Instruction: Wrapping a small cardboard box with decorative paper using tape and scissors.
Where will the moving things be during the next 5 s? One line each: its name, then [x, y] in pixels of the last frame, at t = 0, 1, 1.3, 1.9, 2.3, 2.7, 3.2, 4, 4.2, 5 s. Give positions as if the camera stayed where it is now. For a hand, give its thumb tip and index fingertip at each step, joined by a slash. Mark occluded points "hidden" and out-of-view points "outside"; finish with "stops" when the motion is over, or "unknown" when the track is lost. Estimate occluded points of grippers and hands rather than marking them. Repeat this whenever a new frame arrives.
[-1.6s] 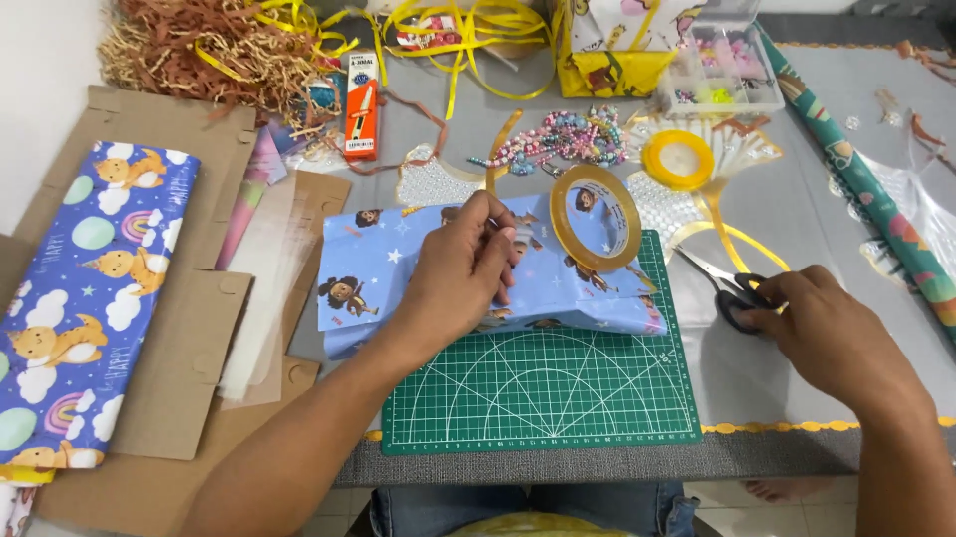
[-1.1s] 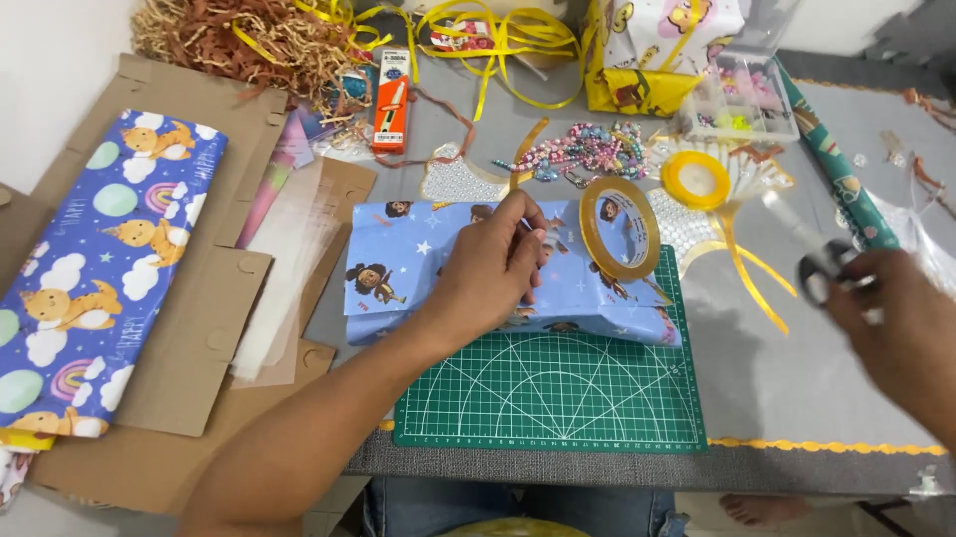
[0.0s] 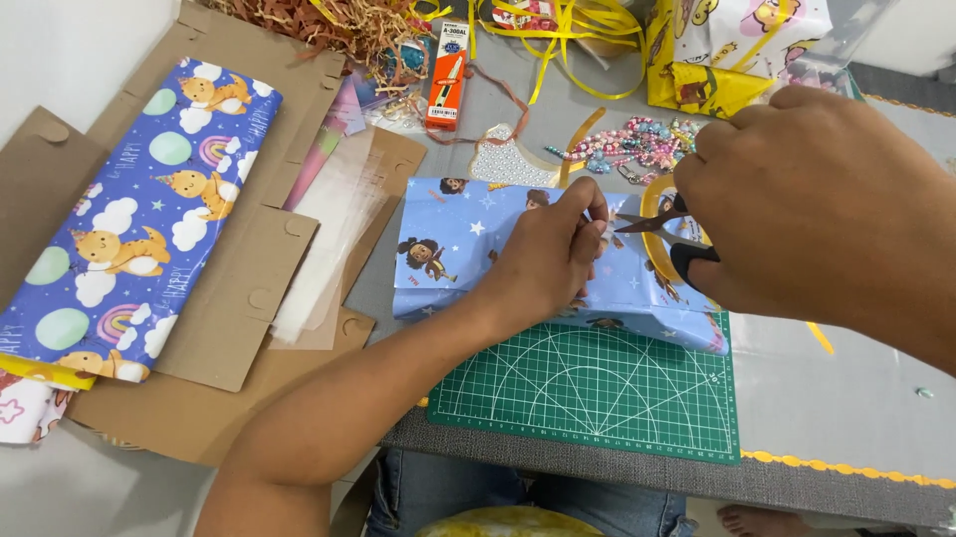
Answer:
black-handled scissors: [668, 228] [655, 230] [690, 231] [749, 257] [854, 252] [821, 295] stops
roll of clear yellowish tape: [675, 228] [674, 231] [679, 244] [687, 243] [848, 252] [836, 273] stops
left hand: [602, 221]/[599, 228] [600, 223]/[596, 232] [593, 223]/[594, 229] [598, 223]/[606, 223] [603, 228]/[607, 233] [608, 231]/[612, 235] [604, 237]/[620, 218] [598, 238]/[616, 204] [594, 234]/[597, 199] [553, 332]/[572, 285]
right hand: [693, 252]/[740, 211] [712, 228]/[732, 230] [717, 259]/[758, 222] [673, 285]/[740, 248] [805, 284]/[868, 253] [792, 345]/[804, 265] [819, 265]/[823, 272] [647, 216]/[654, 216] [653, 260]/[650, 260] [621, 313]/[633, 300]

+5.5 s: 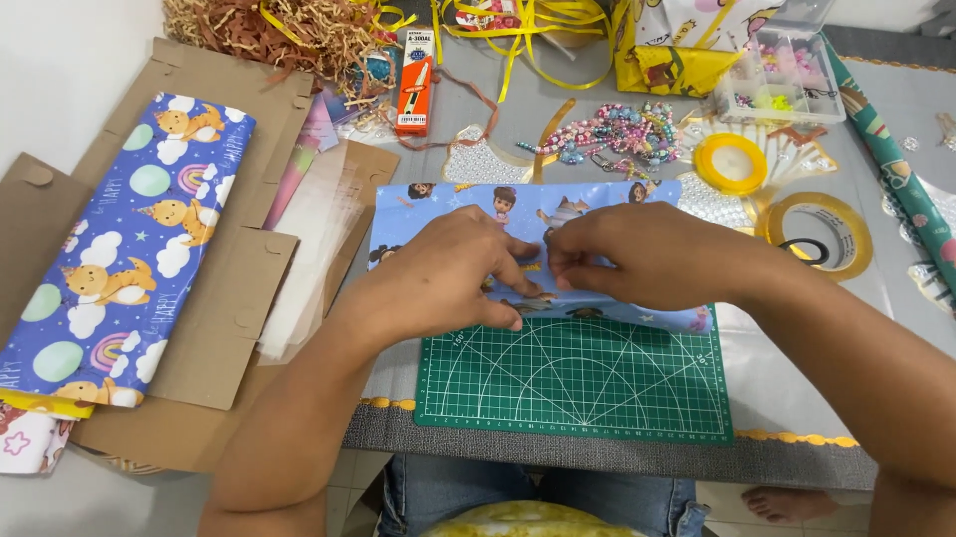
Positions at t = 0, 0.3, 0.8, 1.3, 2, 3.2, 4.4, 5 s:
box in light blue cartoon wrapping paper: [538, 254] [536, 255] [538, 256] [536, 256] [535, 251] [579, 230] [570, 210] [565, 209]
left hand: [515, 331]/[529, 297] [516, 333]/[523, 308] [511, 330]/[518, 304] [512, 328]/[523, 301] [515, 316]/[527, 300] [576, 264]/[587, 230] [560, 293]/[511, 172] [559, 293]/[484, 168]
right hand: [568, 276]/[563, 282] [551, 273]/[554, 283] [549, 280]/[559, 287] [550, 273]/[559, 270] [534, 285]/[552, 250] [651, 257]/[651, 233] [567, 292]/[564, 222] [562, 287]/[560, 218]

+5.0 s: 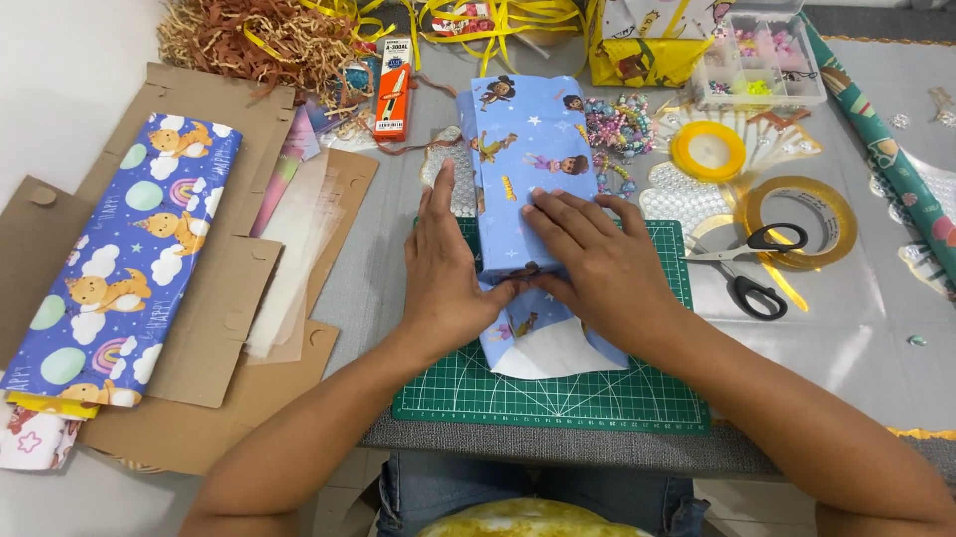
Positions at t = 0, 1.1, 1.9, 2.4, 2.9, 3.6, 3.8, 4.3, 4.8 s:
box in light blue cartoon wrapping paper: [538, 201] [528, 190] stops
left hand: [529, 283]/[444, 164] [504, 281]/[447, 183] [484, 294]/[446, 221] [496, 280]/[446, 236] [494, 286]/[446, 214] [482, 312]/[479, 311] [490, 311]/[487, 306] [461, 332]/[510, 319] [495, 353]/[505, 344]
right hand: [532, 277]/[525, 210] [523, 266]/[496, 200] [505, 271]/[500, 201] [507, 275]/[501, 202] [507, 273]/[502, 199] [506, 264]/[503, 200] [504, 263]/[503, 197] [505, 263]/[503, 200] [507, 254]/[502, 201]

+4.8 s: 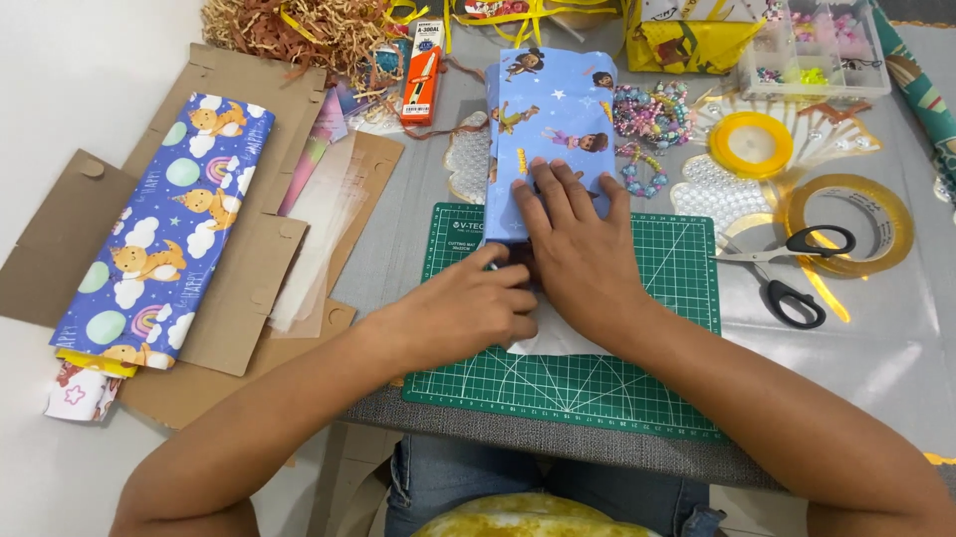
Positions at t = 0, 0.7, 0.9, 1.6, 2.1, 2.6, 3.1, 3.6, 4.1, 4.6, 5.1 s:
left hand: [506, 342]/[516, 333] [471, 264]/[476, 243] [504, 284]/[501, 261] [497, 248]/[505, 248] [524, 260]/[473, 190] [533, 249]/[478, 178] [534, 266]/[479, 176] [533, 265]/[473, 178] [521, 269]/[448, 154] [493, 262]/[515, 246] [486, 247]/[505, 248]
right hand: [524, 243]/[521, 189] [521, 253]/[520, 189] [523, 253]/[520, 188] [521, 245]/[522, 190] [536, 233]/[518, 187] [507, 291]/[522, 191] [530, 279]/[522, 189] [542, 260]/[519, 188] [538, 262]/[518, 189] [531, 243]/[522, 193] [530, 248]/[523, 194]

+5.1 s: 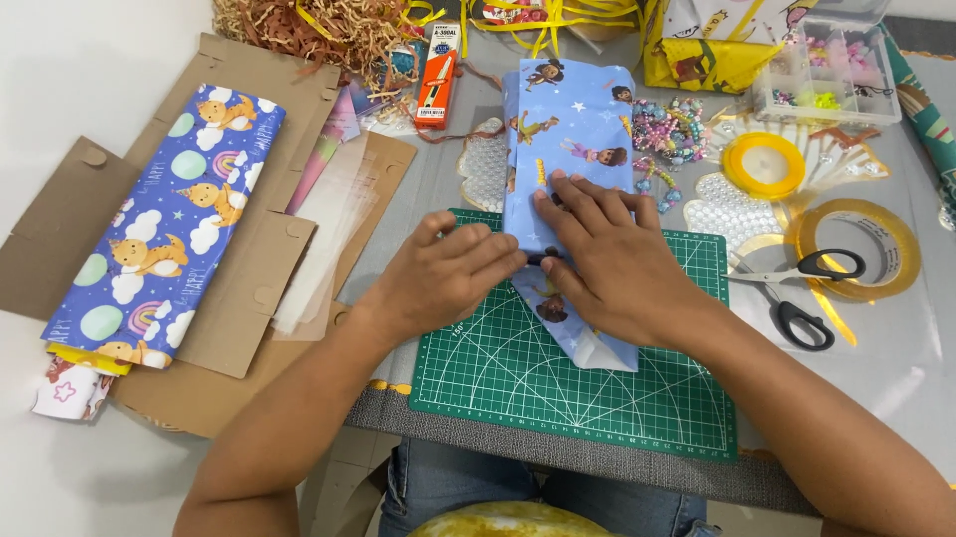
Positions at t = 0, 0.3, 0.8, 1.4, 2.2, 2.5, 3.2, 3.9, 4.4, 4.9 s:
left hand: [499, 257]/[517, 258] [493, 263]/[512, 267] [506, 266]/[516, 271] [527, 267]/[503, 222] [547, 280]/[481, 183] [543, 286]/[483, 182] [557, 283]/[493, 205] [541, 305]/[570, 289] [535, 324]/[589, 320] [540, 342]/[573, 294]
right hand: [544, 260]/[537, 205] [549, 257]/[538, 206] [547, 262]/[538, 205] [548, 289]/[536, 204] [556, 264]/[537, 201] [545, 302]/[535, 204] [559, 328]/[540, 195] [638, 275]/[618, 269] [635, 279]/[605, 283] [587, 299]/[594, 290]

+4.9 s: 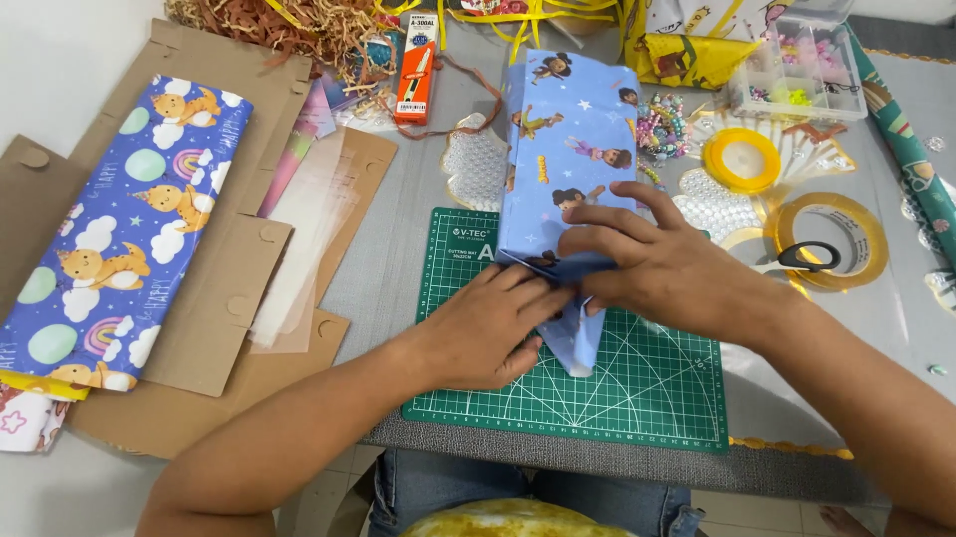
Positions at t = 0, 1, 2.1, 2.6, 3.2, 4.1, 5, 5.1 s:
left hand: [538, 346]/[570, 296] [548, 315]/[534, 321] [573, 357]/[564, 303] [566, 339]/[558, 298] [549, 314]/[555, 300] [526, 289]/[545, 288] [516, 310]/[550, 271] [516, 309]/[547, 276]
right hand: [587, 301]/[594, 292] [571, 272]/[608, 225] [577, 268]/[592, 227] [583, 270]/[592, 229] [605, 271]/[598, 232] [568, 326]/[562, 315] [559, 349]/[558, 297] [560, 340]/[560, 297]

